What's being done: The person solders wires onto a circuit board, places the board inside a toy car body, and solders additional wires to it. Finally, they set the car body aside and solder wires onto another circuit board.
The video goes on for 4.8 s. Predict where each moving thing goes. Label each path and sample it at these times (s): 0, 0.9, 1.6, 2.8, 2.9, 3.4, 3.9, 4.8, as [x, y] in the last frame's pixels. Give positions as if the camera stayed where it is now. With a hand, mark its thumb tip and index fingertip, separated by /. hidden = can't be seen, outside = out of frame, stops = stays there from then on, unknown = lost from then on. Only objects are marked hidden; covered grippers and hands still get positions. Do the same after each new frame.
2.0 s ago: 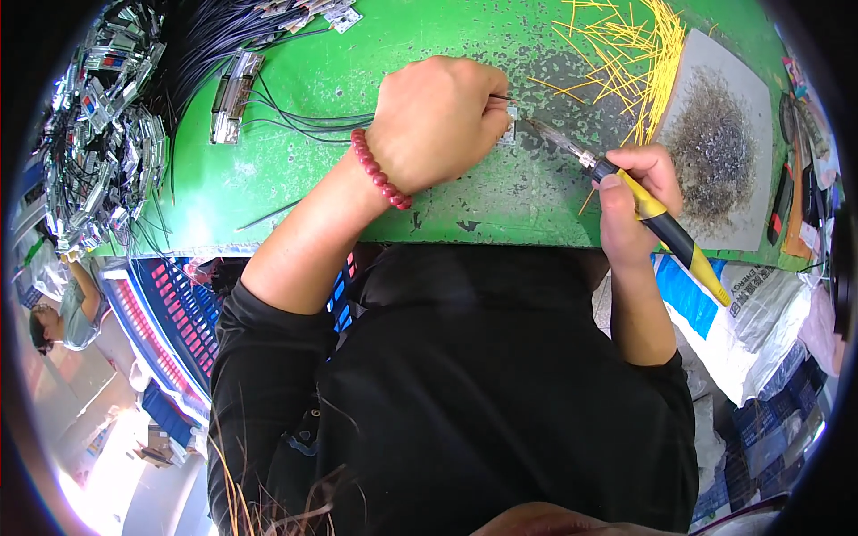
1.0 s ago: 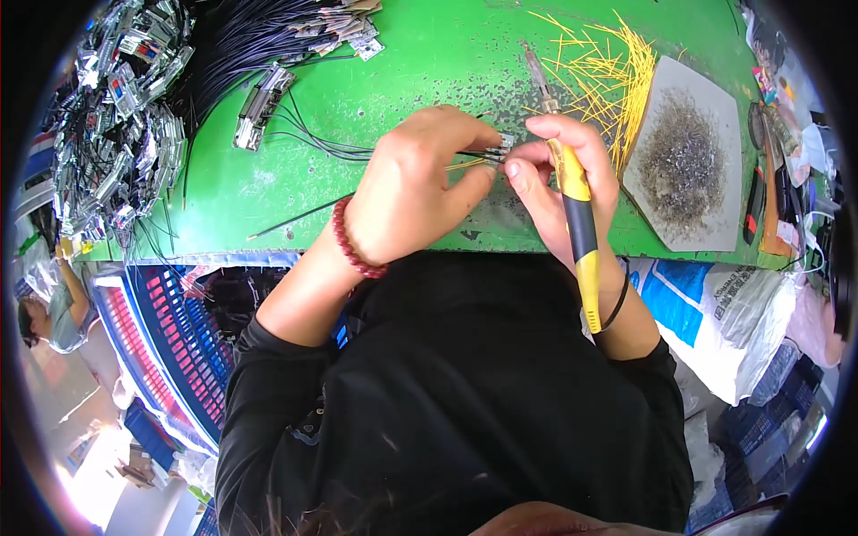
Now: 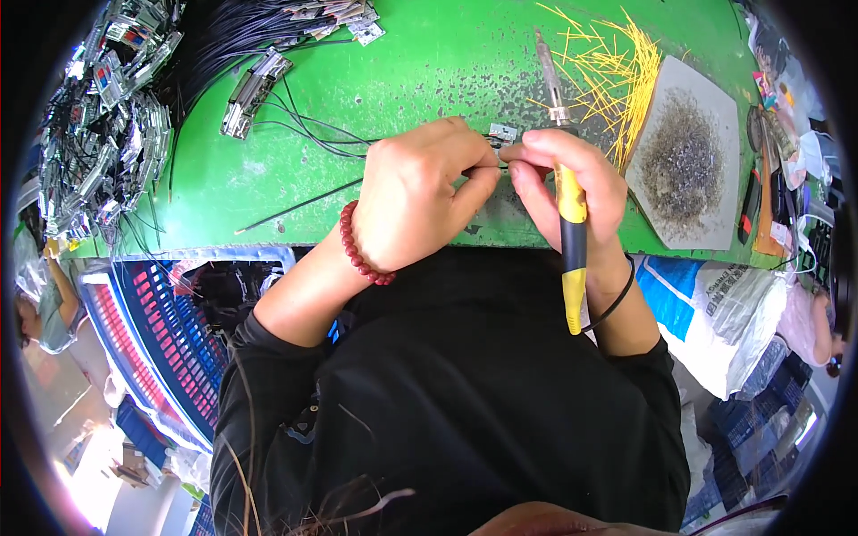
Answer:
yellow and black soldering iron: [571, 198] [550, 162] [534, 166] [616, 224] [615, 223] [624, 219] [625, 219] [619, 214]
short yellow wire: [501, 165] hidden [445, 112] [450, 100] [450, 99] [450, 98] hidden hidden
left hand: [486, 167]/[484, 167] [481, 186]/[478, 181] [484, 159]/[480, 154] [487, 150]/[486, 147] [490, 147]/[488, 147] [488, 148]/[489, 146] [489, 146]/[484, 145] [488, 140]/[479, 137]
right hand: [513, 161]/[523, 138] [528, 155]/[497, 125] [504, 156]/[497, 107] [575, 205]/[587, 189] [575, 205]/[586, 188] [591, 201]/[600, 185] [590, 200]/[599, 182] [580, 192]/[590, 179]

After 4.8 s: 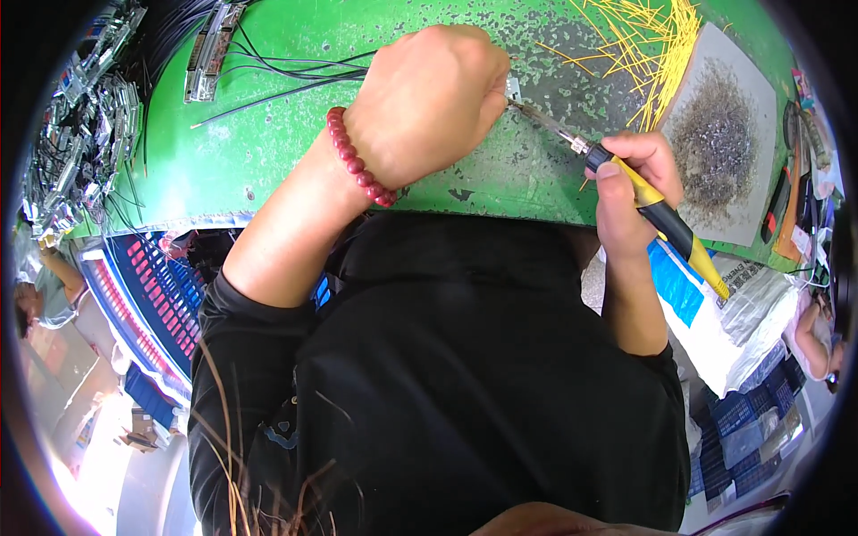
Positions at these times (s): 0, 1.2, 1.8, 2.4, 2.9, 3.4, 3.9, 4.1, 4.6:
yellow and black soldering iron: [642, 193] [576, 119] [586, 125] [684, 184] [757, 255] [760, 218] [727, 217] [664, 201] [645, 191]
left hand: [486, 88]/[475, 84] [492, 85]/[485, 74] [492, 96]/[483, 84] [495, 91]/[483, 89] [475, 94]/[459, 94] [472, 95]/[456, 94] [486, 90]/[473, 89] stops
right hand: [598, 159]/[610, 146] [535, 85]/[541, 48] [530, 94]/[541, 52] [688, 184]/[667, 113] [754, 221]/[759, 221] [755, 180]/[756, 181] [714, 182]/[718, 173] [630, 169]/[640, 156] [603, 163]/[616, 150]

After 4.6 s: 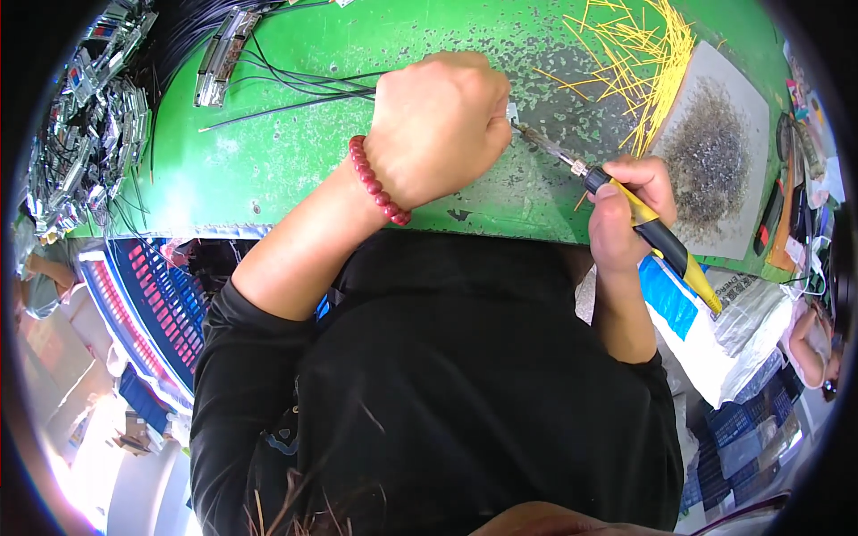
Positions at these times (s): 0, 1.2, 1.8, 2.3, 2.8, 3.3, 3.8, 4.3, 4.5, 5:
yellow and black soldering iron: [635, 212] [639, 212] [639, 212] [633, 205] [650, 207] [634, 198] [710, 198] [662, 157] [662, 172] [637, 171]
small circuit board with black wires: [511, 115] [511, 116] [509, 119] [510, 122] [510, 116] [503, 125] [549, 155] stops
left hand: [492, 115]/[477, 115] [487, 117]/[477, 118] [487, 113]/[479, 109] [487, 117]/[476, 115] [483, 109]/[475, 108] [474, 124]/[466, 125] [455, 31]/[454, 9] unknown
right hand: [595, 185]/[608, 172] [601, 181]/[614, 172] [600, 182]/[614, 170] [591, 179]/[606, 167] [611, 179]/[624, 166] [602, 173]/[612, 143] [690, 150]/[693, 129] [628, 119]/[626, 100] [628, 136]/[627, 113] [597, 139]/[600, 117]

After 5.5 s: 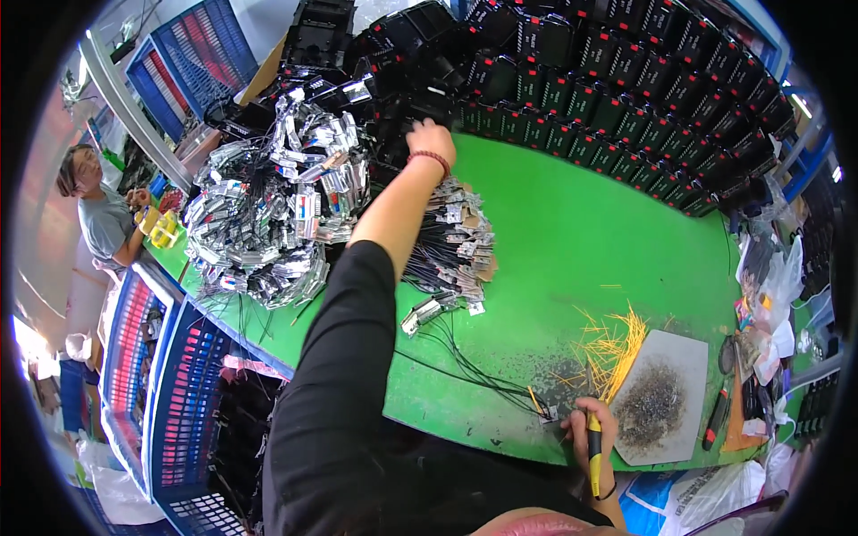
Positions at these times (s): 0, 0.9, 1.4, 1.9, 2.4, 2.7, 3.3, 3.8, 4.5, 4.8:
yellow and black soldering iron: [594, 427] [607, 433] [657, 388] [621, 412] [624, 353] [606, 345] [584, 426] [578, 441] [580, 440] [584, 436]
black toy car body: [413, 123] [458, 133] [567, 392] [571, 397] [555, 346] [547, 348] stops
left hand: [443, 139]/[435, 137] [445, 125]/[425, 135] [495, 404]/[508, 397] [530, 384]/[536, 326] [530, 372]/[547, 361] [536, 398]/[538, 395] [540, 407]/[539, 403] [539, 406]/[535, 403] stops
right hand: [576, 413]/[578, 402] [589, 416]/[592, 407] [625, 379]/[647, 352] [613, 398]/[622, 396] [616, 324]/[620, 325] [598, 322]/[600, 324] [561, 409]/[571, 399] [560, 416]/[570, 408] stops

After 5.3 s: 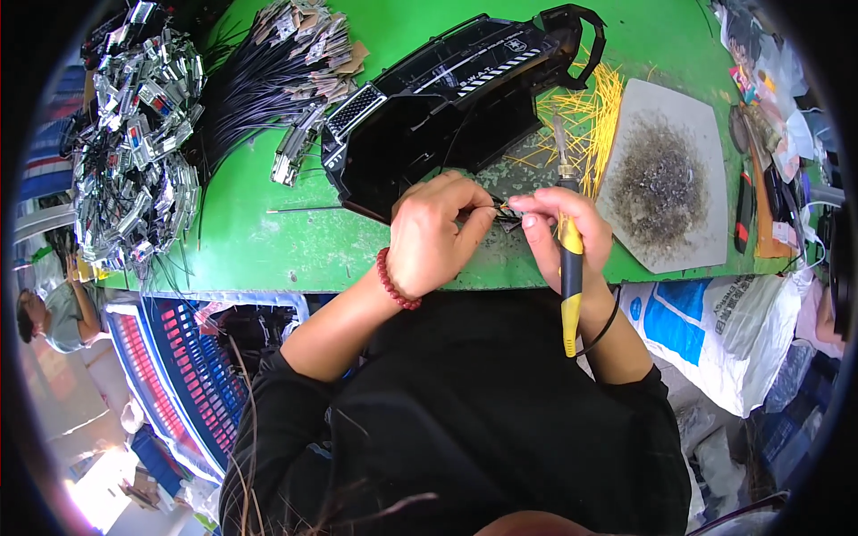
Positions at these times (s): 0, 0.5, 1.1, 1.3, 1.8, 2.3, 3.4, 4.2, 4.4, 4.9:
yellow and black soldering iron: [571, 240] [576, 232] [563, 226] [546, 224] [541, 223] [711, 270] [712, 250] [611, 260] stops
left hand: [488, 210]/[481, 207] [489, 207]/[483, 203] [494, 211]/[485, 209] [489, 207]/[485, 205] [495, 203]/[492, 201] [496, 199]/[488, 203] [499, 199]/[493, 201] stops
right hand: [527, 214]/[539, 191] [537, 210]/[547, 187] [542, 219]/[530, 190] [529, 218]/[516, 191] [519, 220]/[519, 181] [714, 249]/[703, 216] [698, 224]/[699, 215] [577, 244]/[585, 232] [574, 247]/[582, 232] [582, 247]/[590, 235]

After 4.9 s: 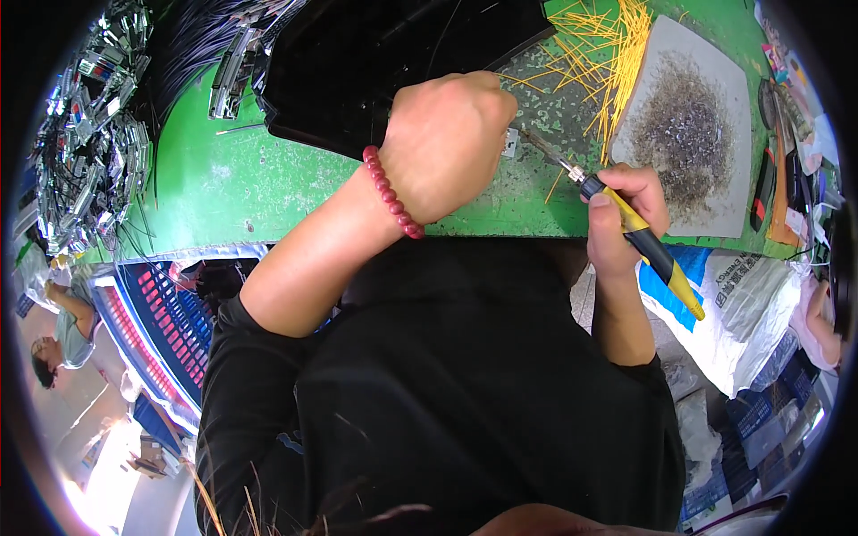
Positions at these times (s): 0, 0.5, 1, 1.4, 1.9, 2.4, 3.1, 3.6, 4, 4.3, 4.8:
yellow and black soldering iron: [629, 217] [629, 218] [632, 219] [622, 216] [631, 216] [631, 217] [632, 221] [624, 210] [636, 216] [637, 217] [679, 228]
right hand: [594, 196]/[603, 181] [597, 193]/[603, 179] [595, 193]/[603, 179] [582, 192]/[594, 178] [599, 193]/[601, 180] [598, 191]/[603, 179] [594, 195]/[604, 182] [582, 186]/[593, 175] [602, 192]/[606, 178] [605, 192]/[607, 179] [658, 195]/[664, 183]

